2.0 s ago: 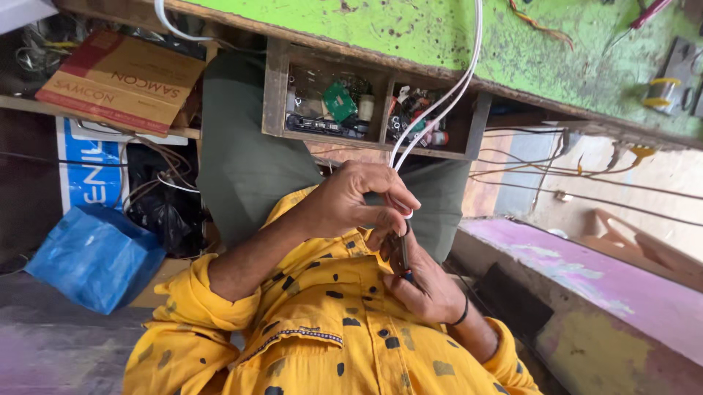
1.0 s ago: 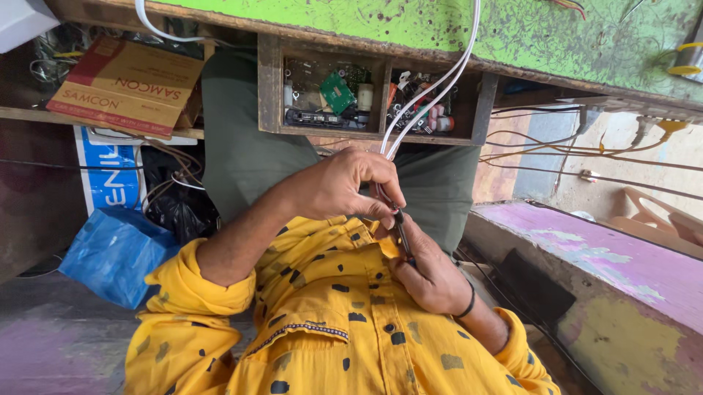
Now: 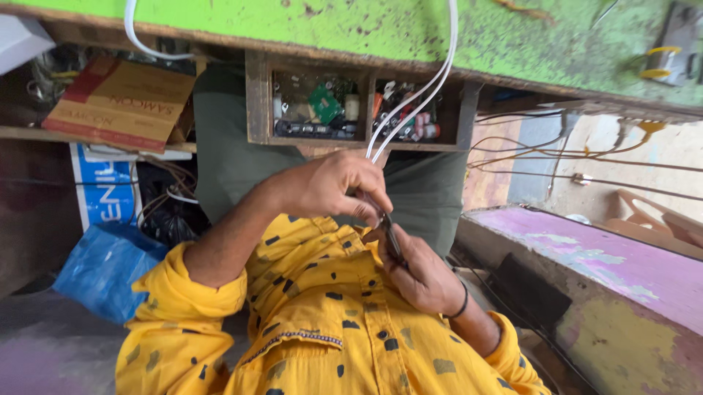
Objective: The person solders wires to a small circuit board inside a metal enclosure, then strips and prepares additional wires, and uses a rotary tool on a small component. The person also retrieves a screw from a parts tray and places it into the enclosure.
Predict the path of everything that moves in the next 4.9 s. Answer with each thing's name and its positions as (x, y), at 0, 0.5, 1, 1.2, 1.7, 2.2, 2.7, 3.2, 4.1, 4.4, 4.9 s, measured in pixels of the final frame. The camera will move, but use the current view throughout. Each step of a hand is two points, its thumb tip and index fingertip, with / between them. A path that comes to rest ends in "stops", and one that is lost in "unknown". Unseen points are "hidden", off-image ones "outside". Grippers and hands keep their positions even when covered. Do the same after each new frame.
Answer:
white wire pair: (446, 68) (457, 31) (458, 53) (458, 53) (458, 53) (458, 53) (446, 47) stops
red and grey handled wire cutters: (393, 241) outside outside stops
yellow soldering iron: hidden outside outside outside outside outside outside outside (590, 189) (498, 229) (472, 226)
small black electronic component: hidden hidden hidden hidden hidden hidden (375, 194) (352, 183) (350, 113) (335, 122) (342, 139)
left hand: (377, 224)/(386, 212) (430, 199)/(425, 186) outside outside outside (279, 60)/(269, 38) (369, 192)/(379, 181) (345, 176)/(343, 174) (341, 124)/(351, 103) (329, 131)/(337, 112) (333, 148)/(345, 127)
right hand: (396, 263)/(375, 241) (544, 25)/outside outside outside outside outside (398, 196)/(397, 191) outside unknown

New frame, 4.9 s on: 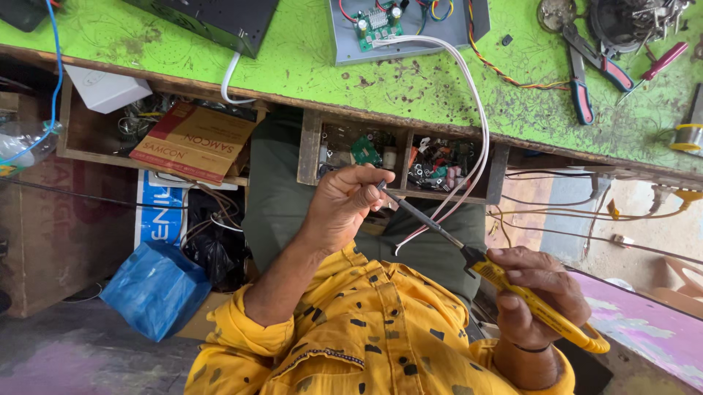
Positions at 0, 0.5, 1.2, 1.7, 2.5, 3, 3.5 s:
right hand: (509, 294)/(518, 273) (503, 293)/(512, 272) (503, 291)/(510, 269) (502, 288)/(509, 270) (498, 287)/(505, 272) stops

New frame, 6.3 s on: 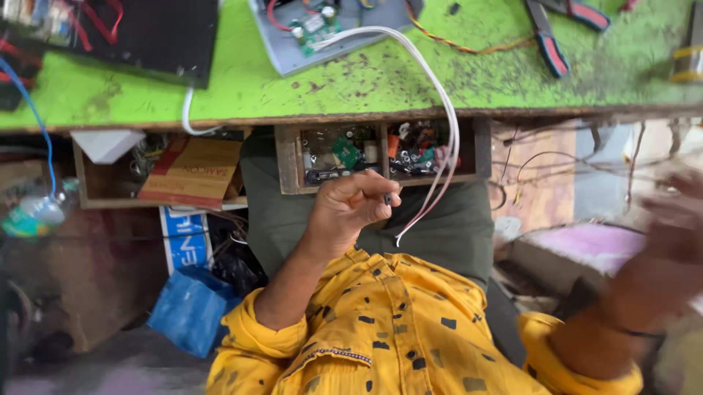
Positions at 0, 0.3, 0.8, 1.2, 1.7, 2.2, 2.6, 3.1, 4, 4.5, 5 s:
small black electronic component: (388, 200) (413, 208) (402, 212) (397, 212) (401, 211) (392, 211) (390, 216) (390, 215) (388, 207) (380, 209) (394, 204)
left hand: (388, 213)/(392, 190) (408, 220)/(411, 200) (402, 228)/(404, 204) (397, 226)/(398, 203) (396, 227)/(404, 212) (388, 220)/(393, 204) (385, 223)/(388, 205) (384, 226)/(385, 207) (383, 211)/(389, 200) (377, 208)/(382, 200) (389, 215)/(392, 206)
right hand: (638, 218)/(639, 211) (450, 214)/(456, 194) (412, 217)/(409, 208) (410, 211)/(406, 204) (403, 212)/(403, 206) (400, 218)/(402, 207) (402, 220)/(406, 215) (397, 224)/(404, 205) (392, 215)/(393, 204) (388, 222)/(388, 210) (401, 209)/(399, 199)

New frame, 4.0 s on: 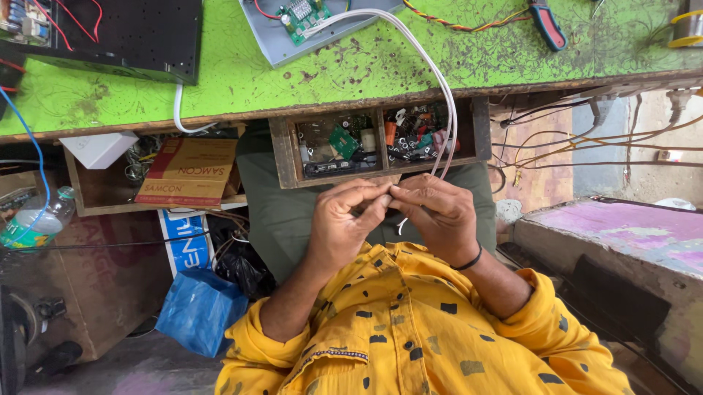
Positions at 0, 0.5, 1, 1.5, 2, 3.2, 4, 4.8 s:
small pink-handled screwdriver: outside outside outside outside outside outside outside (515, 123)
small black electronic component: (389, 195) (382, 197) (395, 191) (394, 190) (389, 189) (388, 189) (388, 203) (377, 179)
left hand: (385, 199)/(390, 187) (378, 197)/(382, 189) (391, 203)/(393, 194) (390, 202)/(388, 189) (385, 199)/(384, 188) (379, 194)/(384, 189) (385, 212)/(385, 205) (373, 188)/(377, 166)
right hand: (394, 203)/(394, 192) (390, 210)/(389, 198) (403, 196)/(400, 186) (403, 190)/(397, 179) (401, 199)/(397, 178) (399, 199)/(395, 177) (396, 206)/(391, 196) (685, 18)/(664, 7)

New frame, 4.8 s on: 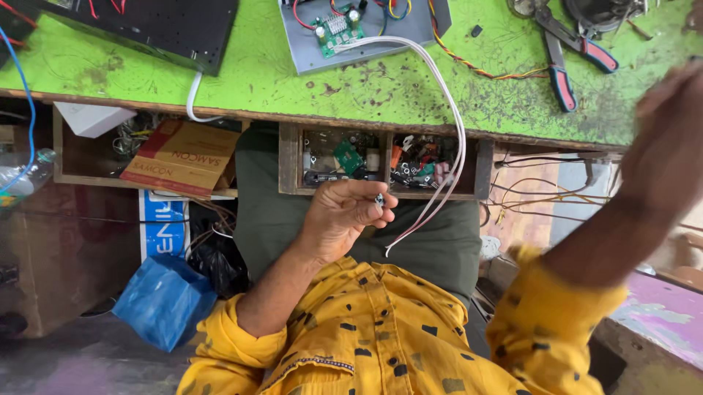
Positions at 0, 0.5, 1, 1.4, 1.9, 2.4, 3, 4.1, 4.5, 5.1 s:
small pink-handled screwdriver: (537, 163) (462, 238) (461, 240) (451, 247) (438, 255) (437, 252) (431, 267) (475, 232) (489, 83) (650, 58)
small black electronic component: (379, 201) (380, 210) (381, 207) (380, 211) (387, 231) (384, 236) (389, 222) hidden hidden hidden
small black plastic cover: hidden hidden hidden (394, 206) hidden hidden hidden hidden hidden (490, 52)
left hand: (373, 209)/(381, 188) (376, 221)/(382, 199) (371, 217)/(378, 196) (371, 212)/(378, 199) (381, 237)/(385, 226) (385, 249)/(377, 247) (383, 222)/(390, 217) (387, 201)/(387, 209) (473, 300)/(496, 275) (452, 230)/(466, 209)
right hand: (684, 106)/(666, 92) (415, 224)/(432, 221) (412, 216)/(428, 216) (408, 218)/(413, 212) (397, 240)/(399, 229) (394, 247)/(395, 239) (398, 238)/(402, 226) (432, 200)/(436, 198) (492, 60)/(497, 53) (611, 93)/(625, 91)

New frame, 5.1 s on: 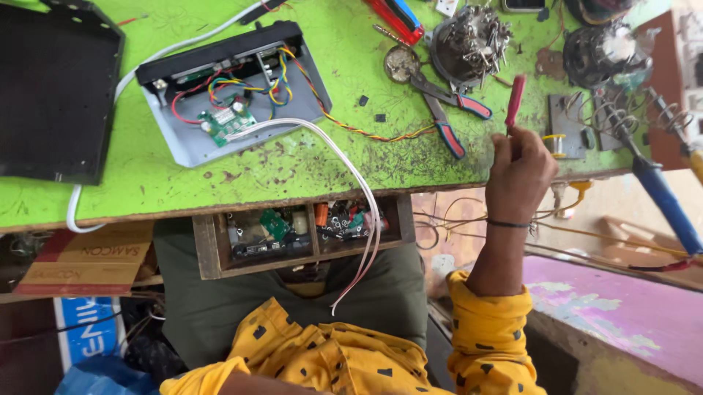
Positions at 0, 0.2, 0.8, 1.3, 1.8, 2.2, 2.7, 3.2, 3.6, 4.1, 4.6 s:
small pink-handled screwdriver: (514, 105) (501, 112) stops
left hand: (351, 327)/(363, 300) (310, 237)/(317, 216) (224, 169)/(229, 162) (292, 372)/(298, 369) (131, 121)/(144, 118) (165, 125)/(169, 122) (164, 122)/(169, 124) (163, 122)/(170, 123) (164, 122)/(170, 124) (156, 121)/(166, 128) (154, 120)/(163, 127)
right hand: (494, 134)/(505, 131) (502, 121)/(513, 117) (485, 13)/(494, 10) (504, 6)/outside (463, 29)/(469, 29) (465, 23)/(470, 23) (465, 38)/(466, 39) (462, 42)/(469, 32) (484, 6)/(484, 3) (365, 51)/(357, 51) (358, 56)/(357, 56)

